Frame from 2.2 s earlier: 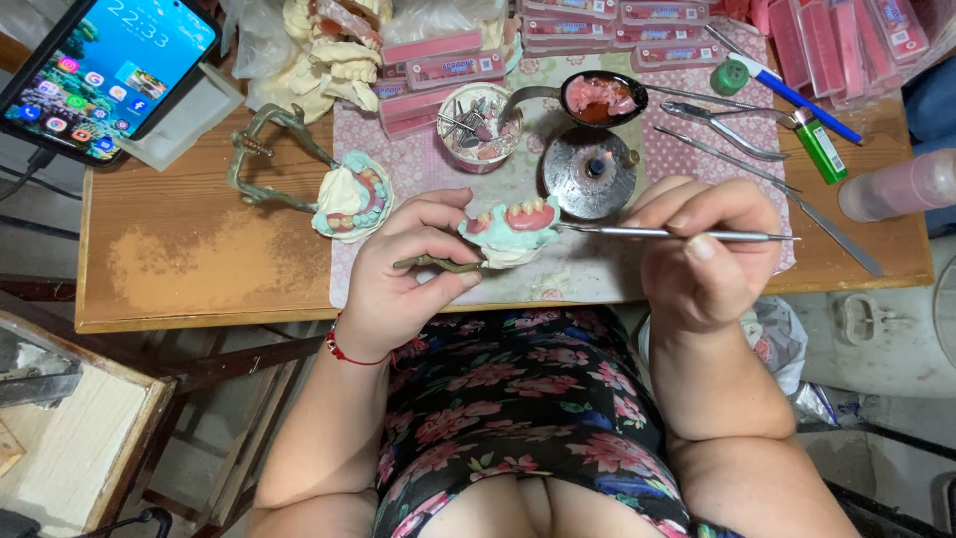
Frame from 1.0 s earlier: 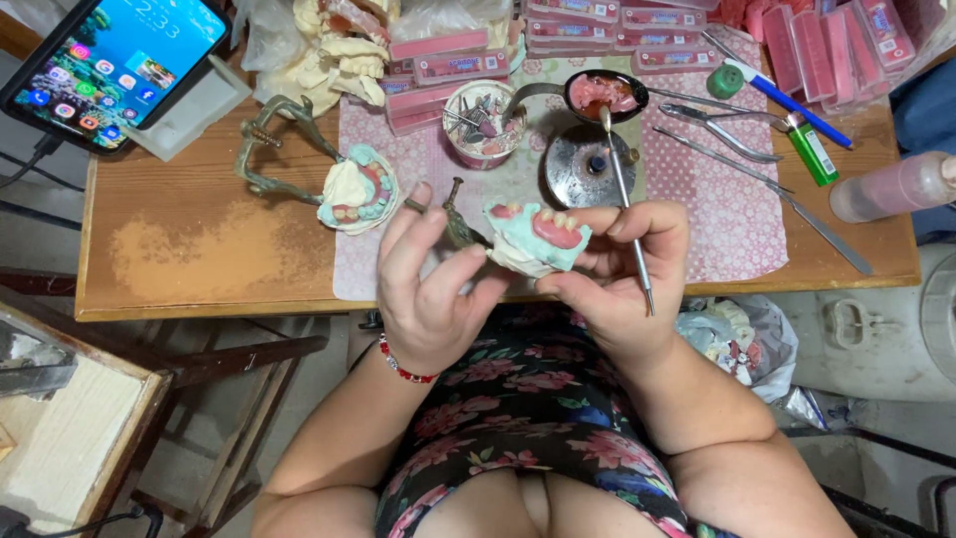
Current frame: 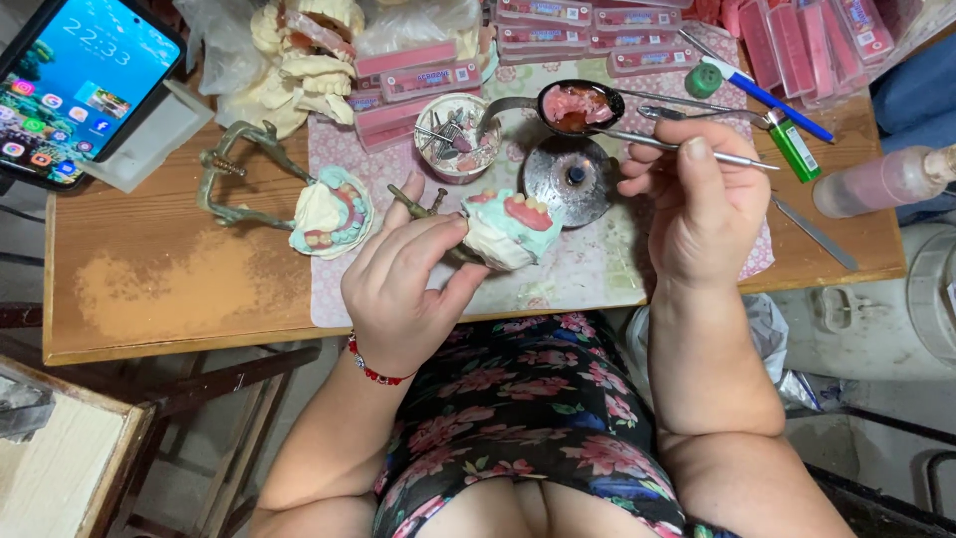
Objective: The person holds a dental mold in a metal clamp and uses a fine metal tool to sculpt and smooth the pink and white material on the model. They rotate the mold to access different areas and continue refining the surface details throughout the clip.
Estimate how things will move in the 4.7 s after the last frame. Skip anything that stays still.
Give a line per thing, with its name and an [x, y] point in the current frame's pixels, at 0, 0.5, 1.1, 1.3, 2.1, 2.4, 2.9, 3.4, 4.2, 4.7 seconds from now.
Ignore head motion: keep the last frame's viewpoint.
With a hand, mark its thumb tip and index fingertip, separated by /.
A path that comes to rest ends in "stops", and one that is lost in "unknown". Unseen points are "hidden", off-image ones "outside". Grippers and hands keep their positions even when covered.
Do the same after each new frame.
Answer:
upper denture mold on T-shaped metal clamp: [506, 230] [506, 229] [510, 229] [508, 229] [509, 227] [511, 228] [509, 230] [508, 238] [513, 249] [514, 249]
thin metal sculpting tool: [684, 149] [684, 167] [686, 229] [672, 255] [660, 273] [651, 270] [677, 260] [689, 243] [701, 248] [705, 250]
right hand: [692, 140]/[664, 132] [702, 157]/[675, 157] [714, 224]/[682, 217] [685, 257]/[656, 247] [666, 279]/[645, 266] [656, 280]/[634, 263] [677, 268]/[664, 252] [698, 247]/[681, 231] [709, 249]/[691, 237] [713, 252]/[696, 241]

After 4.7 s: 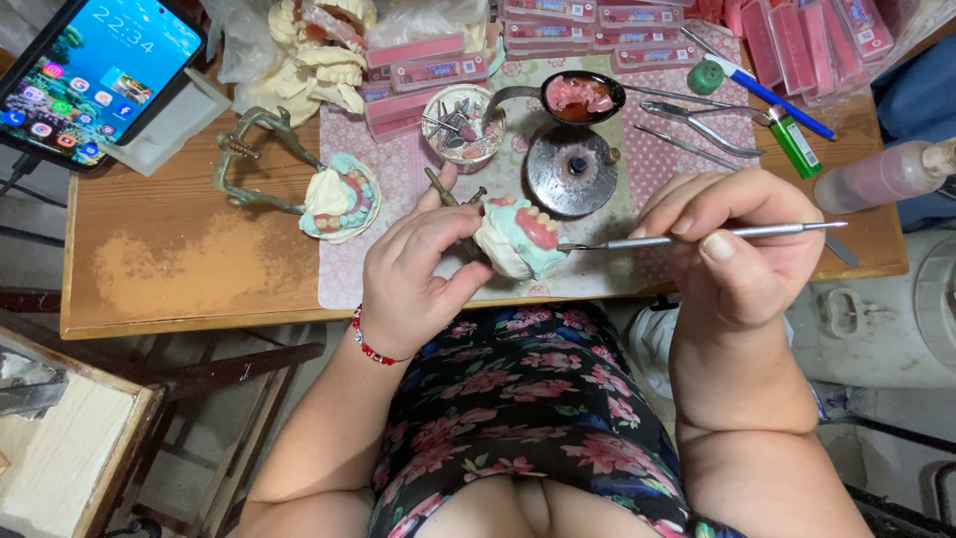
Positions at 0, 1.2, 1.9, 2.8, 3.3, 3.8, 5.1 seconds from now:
upper denture mold on T-shaped metal clamp: [517, 238] [518, 237] [508, 219] [506, 223] [508, 226] [509, 226] [491, 215]
thin metal sculpting tool: [701, 236] [696, 241] [686, 169] [694, 146] [659, 220] [664, 262] [680, 127]
left hand: [496, 259]/[474, 221] [496, 264]/[474, 222] [483, 256]/[453, 189] [489, 261]/[465, 192] [490, 264]/[473, 194] [489, 265]/[472, 195] [478, 249]/[457, 181]
right hand: [708, 237]/[692, 228] [705, 242]/[691, 233] [720, 156]/[687, 160] [726, 130]/[693, 132] [674, 215]/[652, 209] [668, 263]/[650, 256] [700, 111]/[670, 114]

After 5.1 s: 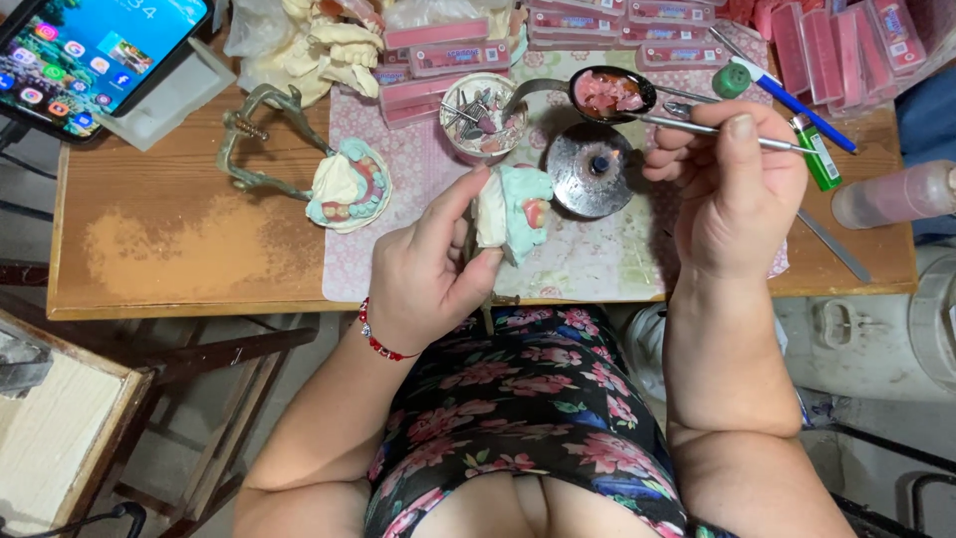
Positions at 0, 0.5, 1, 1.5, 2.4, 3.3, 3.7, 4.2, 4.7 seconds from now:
thin metal sculpting tool: [714, 131] [668, 251] [644, 287] [719, 141] [653, 262] [679, 250] [659, 246] [664, 251] [663, 243]
right hand: [739, 116]/[702, 117] [673, 250]/[642, 235] [642, 291]/[615, 267] [733, 128]/[708, 127] [655, 264]/[630, 247] [696, 251]/[671, 238] [679, 249]/[649, 236] [673, 258]/[647, 240] [674, 246]/[645, 230]

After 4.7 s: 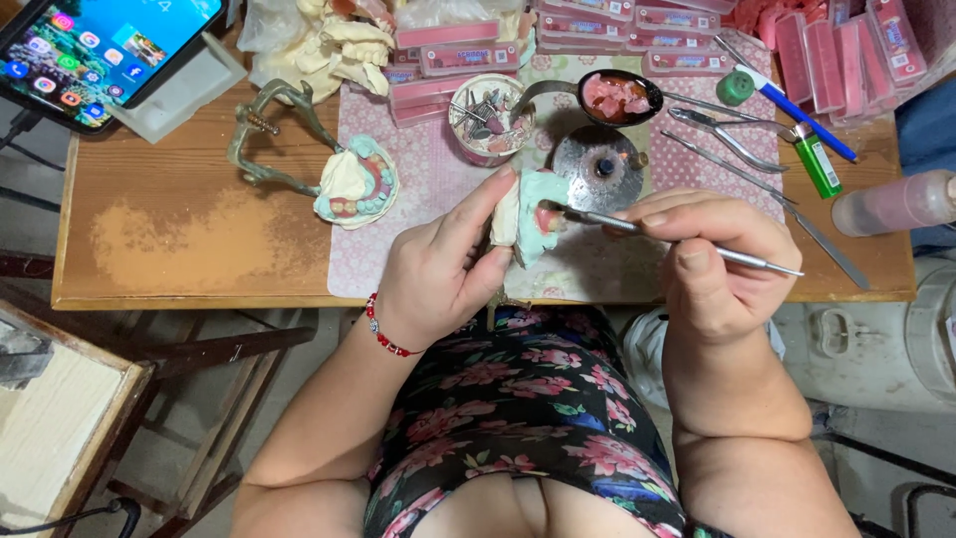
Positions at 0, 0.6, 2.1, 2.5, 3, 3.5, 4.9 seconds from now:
upper denture mold on T-shaped metal clamp: [526, 215] [526, 215] [275, 239] [149, 343] [163, 328] [130, 240] [144, 214]
lower denture mold on metal articulator frame: [347, 178] [347, 178] [347, 178] [347, 178] [347, 178] [347, 178] [447, 225]
thin metal sculpting tool: [672, 239] [747, 212] [688, 195] stops
left hand: [502, 247]/[501, 180] [504, 246]/[501, 179] [274, 277]/[283, 226] [161, 381]/[189, 312] [175, 365]/[157, 320] [154, 268]/[100, 211] [472, 302]/[376, 146]
right hand: [683, 242]/[654, 228] [756, 211]/[727, 195] [622, 272]/[614, 254] [366, 461]/[297, 419] [355, 309]/[379, 285] [388, 252]/[399, 170] [469, 284]/[558, 192]

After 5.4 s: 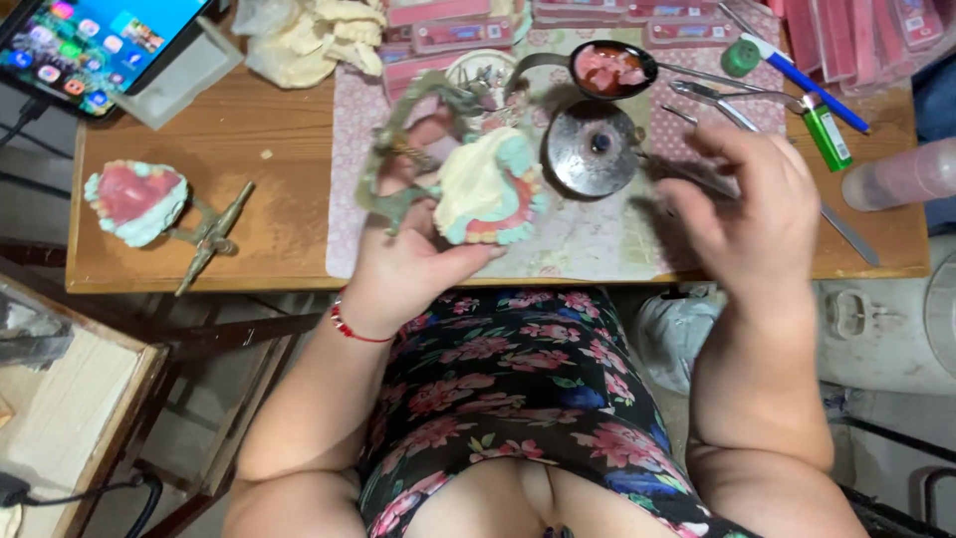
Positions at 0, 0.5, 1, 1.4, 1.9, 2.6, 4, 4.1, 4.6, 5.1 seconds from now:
lower denture mold on metal articulator frame: [475, 179] [463, 149] [484, 137] [474, 134] [492, 151] [492, 158] [500, 159] [501, 158] [491, 152] [493, 153]
thin metal sculpting tool: [699, 176] [717, 167] [702, 155] [663, 169] [679, 145] [729, 110] [653, 206] [654, 207] [729, 104] [726, 102]
left hand: [498, 246]/[485, 185] [500, 205]/[436, 98] [514, 181]/[452, 69] [513, 180]/[435, 76] [501, 199]/[448, 94] [508, 198]/[465, 109] [522, 196]/[494, 104] [522, 197]/[497, 112] [511, 196]/[471, 104] [514, 200]/[477, 106]
right hand: [657, 183]/[702, 135] [688, 204]/[720, 142] [730, 146]/[693, 149] [674, 159]/[641, 159] [703, 143]/[688, 138] [754, 103]/[741, 102] [662, 204]/[662, 197] [663, 207]/[660, 198] [747, 91]/[731, 94] [764, 92]/[745, 96]

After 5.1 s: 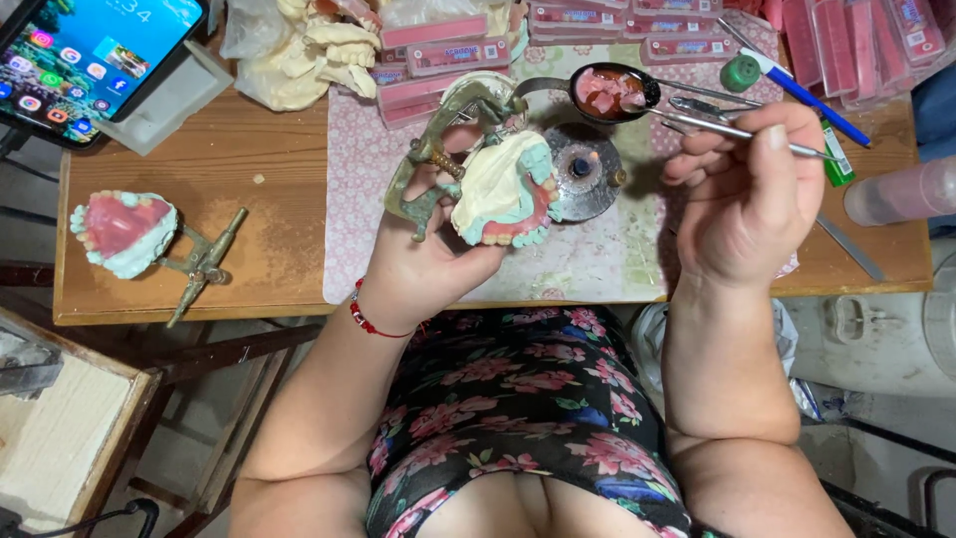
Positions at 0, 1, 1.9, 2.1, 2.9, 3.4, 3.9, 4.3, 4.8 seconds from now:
thin metal sculpting tool: [729, 131] [657, 231] [653, 277] [652, 284] [631, 304] [612, 319] [758, 126] [728, 138] [755, 152]
left hand: [514, 233]/[475, 139] [510, 243]/[475, 157] [501, 239]/[487, 143] [502, 239]/[484, 144] [507, 238]/[470, 149] [508, 238]/[465, 146] [491, 234]/[477, 197] [491, 236]/[477, 207] [488, 231]/[481, 170]
right hand: [769, 125]/[748, 126] [675, 228]/[664, 217] [641, 272]/[634, 272] [641, 278]/[634, 276] [620, 307]/[613, 293] [598, 326]/[587, 313] [788, 124]/[784, 120] [758, 124]/[734, 128] [795, 141]/[770, 141]

